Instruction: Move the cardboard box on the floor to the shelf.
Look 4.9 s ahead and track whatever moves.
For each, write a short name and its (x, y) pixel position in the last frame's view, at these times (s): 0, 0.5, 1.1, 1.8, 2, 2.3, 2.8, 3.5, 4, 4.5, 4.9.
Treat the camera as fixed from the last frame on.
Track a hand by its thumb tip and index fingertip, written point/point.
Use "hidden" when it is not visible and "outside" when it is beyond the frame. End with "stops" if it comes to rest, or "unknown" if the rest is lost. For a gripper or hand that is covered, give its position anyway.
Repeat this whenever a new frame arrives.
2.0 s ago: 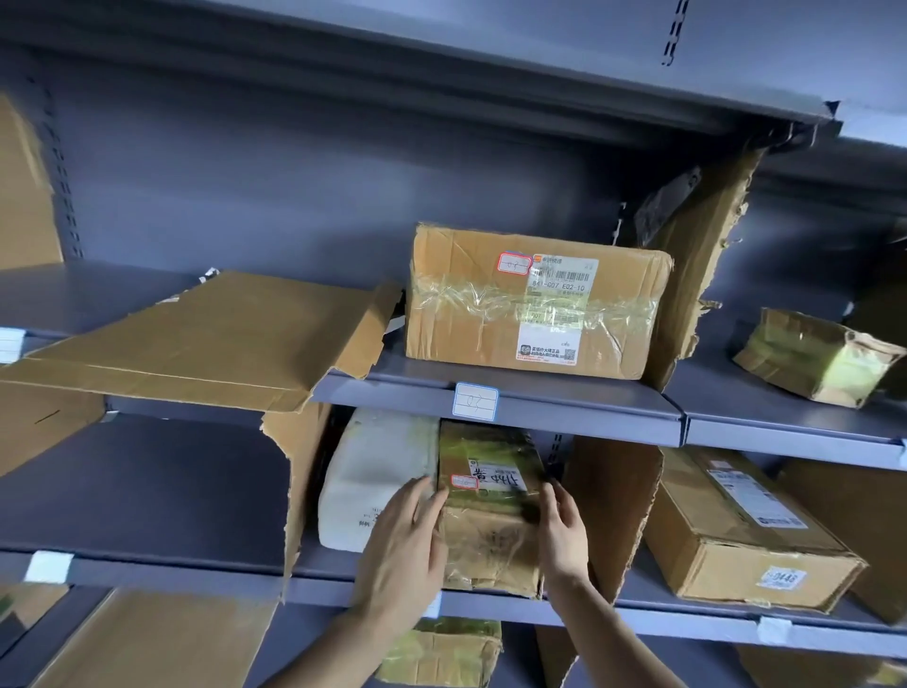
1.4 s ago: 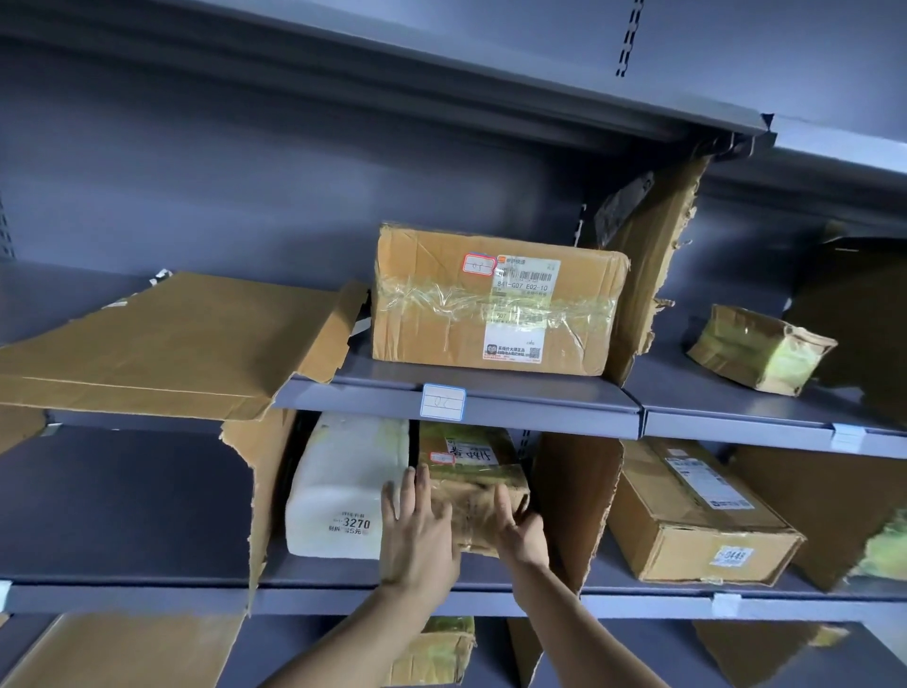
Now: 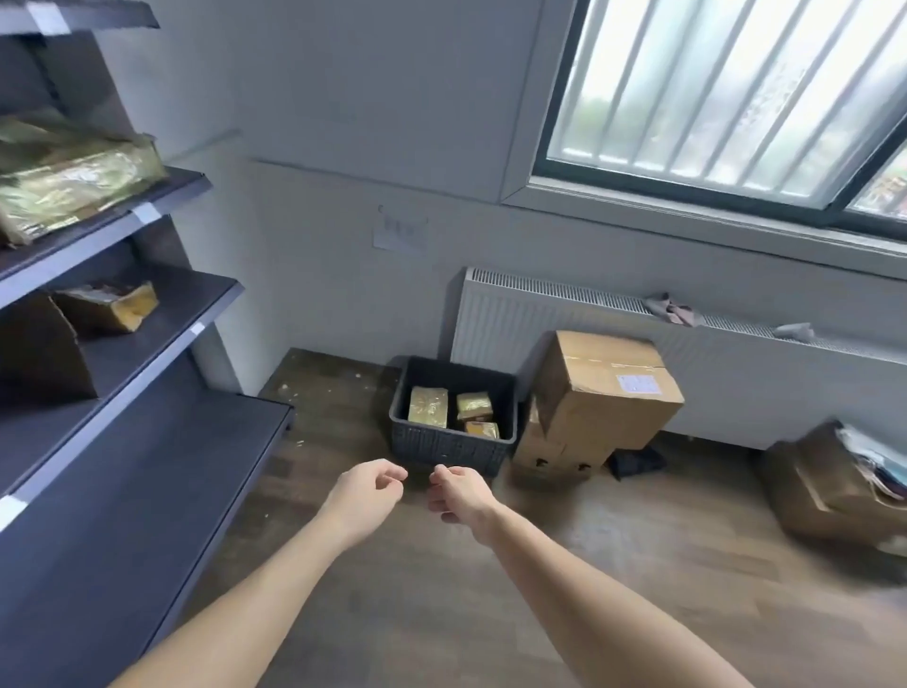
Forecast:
box with orange tape and yellow-green end: (475, 406) (475, 406) (475, 406) (475, 406) (473, 404) (474, 376) (468, 265) (455, 179) (417, 205) (440, 259) (456, 340)
left hand: (398, 482)/(411, 476) (455, 394)/(463, 392) (459, 330)/(464, 332) (449, 390)/(452, 390) (449, 396)/(452, 395) (451, 385)/(451, 382) (441, 255)/(433, 258) (407, 139)/(382, 135) (355, 176)/(309, 184) (360, 257)/(308, 286) (382, 357)/(334, 395)
right hand: (437, 474)/(430, 487) (488, 389)/(482, 399) (493, 347)/(492, 358) (473, 419)/(463, 393) (475, 416)/(464, 388) (474, 378)/(492, 363) (491, 266)/(482, 274) (481, 193)/(472, 184) (438, 177)/(395, 167) (450, 213)/(420, 202) (467, 280)/(423, 278)

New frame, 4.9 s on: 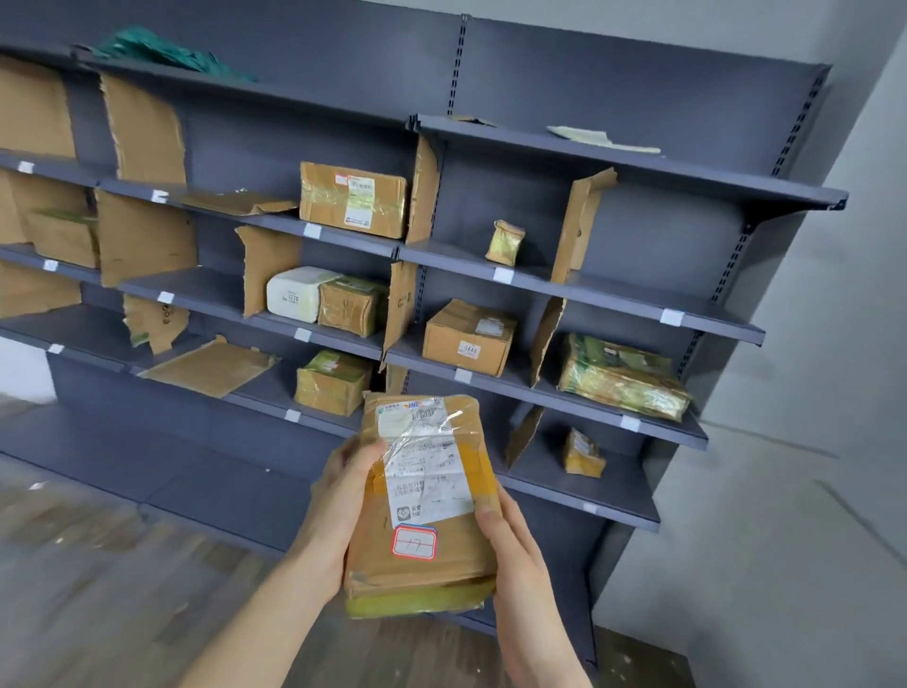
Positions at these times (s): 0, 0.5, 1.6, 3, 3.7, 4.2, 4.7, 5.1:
box with orange tape and yellow-green end: (422, 502) (370, 513) (4, 394) outside outside outside outside outside
left hand: (384, 435)/(381, 441) (343, 489)/(327, 485) outside outside outside outside outside outside
right hand: (473, 494)/(473, 468) (414, 499)/(410, 482) (41, 368)/(45, 363) outside outside outside outside outside

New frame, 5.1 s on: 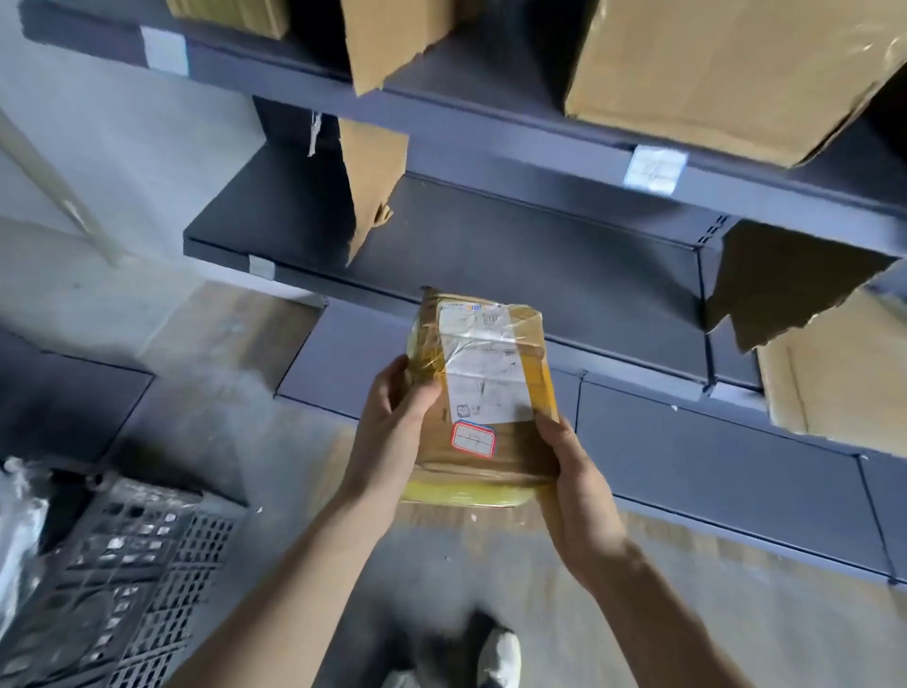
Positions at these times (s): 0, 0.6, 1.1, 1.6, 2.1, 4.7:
box with orange tape and yellow-green end: (479, 400) (474, 483) (505, 477) (505, 476) (509, 464) (585, 247)
left hand: (435, 379)/(418, 358) (449, 459)/(442, 442) (476, 448)/(468, 433) (479, 445)/(464, 431) (470, 435)/(468, 424) (534, 273)/(530, 247)
right hand: (536, 415)/(509, 403) (511, 490)/(492, 476) (541, 484)/(521, 470) (537, 488)/(518, 475) (544, 477)/(525, 462) (629, 238)/(639, 265)

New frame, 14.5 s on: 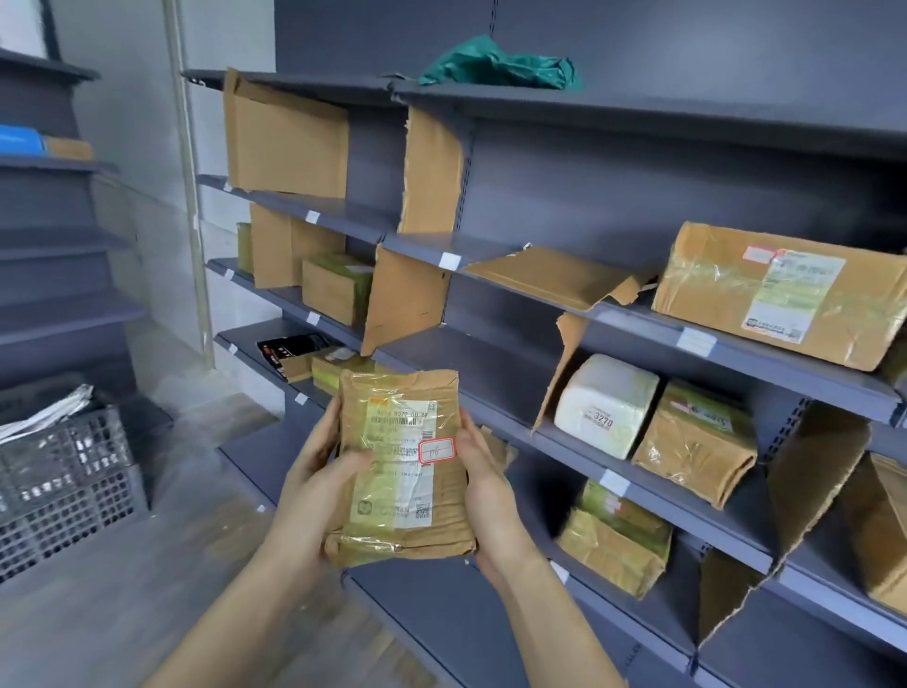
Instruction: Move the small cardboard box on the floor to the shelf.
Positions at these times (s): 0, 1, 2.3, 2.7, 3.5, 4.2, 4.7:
small crumpled box with yellow tape: (401, 465) (271, 380) (227, 282) (219, 277) (156, 222) (156, 194) (154, 180)
left hand: (374, 462)/(357, 395) (246, 379)/(218, 340) (213, 273)/(201, 247) (188, 252)/(186, 234) (139, 217)/(130, 189) (141, 187)/(133, 167) (144, 176)/(137, 154)
right hand: (444, 431)/(443, 406) (305, 354)/(292, 353) (255, 271)/(256, 271) (251, 268)/(258, 275) (177, 207)/(191, 211) (177, 183)/(182, 183) (171, 171)/(183, 173)

